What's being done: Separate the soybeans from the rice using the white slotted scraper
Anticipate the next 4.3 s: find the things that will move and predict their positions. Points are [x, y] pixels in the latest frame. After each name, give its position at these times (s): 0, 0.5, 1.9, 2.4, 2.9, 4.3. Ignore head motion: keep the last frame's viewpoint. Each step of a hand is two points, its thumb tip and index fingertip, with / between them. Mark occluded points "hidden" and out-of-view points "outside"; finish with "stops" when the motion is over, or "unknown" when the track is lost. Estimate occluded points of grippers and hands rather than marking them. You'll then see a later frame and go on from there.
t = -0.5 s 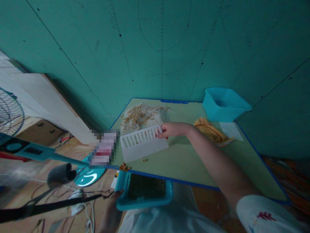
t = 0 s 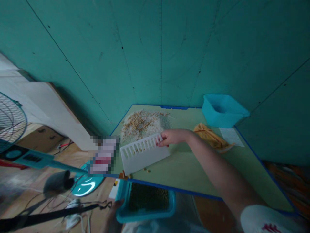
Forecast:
left hand: [127, 198]/[127, 197] [127, 194]/[126, 191] stops

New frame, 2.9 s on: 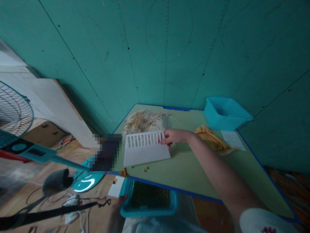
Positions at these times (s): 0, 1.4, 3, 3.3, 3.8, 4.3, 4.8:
white slotted scraper: [147, 148] [148, 154] [93, 121] [115, 128] [167, 165] [180, 135] [151, 131]
right hand: [160, 145]/[160, 146] [161, 150]/[162, 150] [105, 126]/[102, 127] [129, 130]/[131, 127] [181, 166]/[182, 169] [193, 137]/[191, 137] [161, 128]/[161, 129]

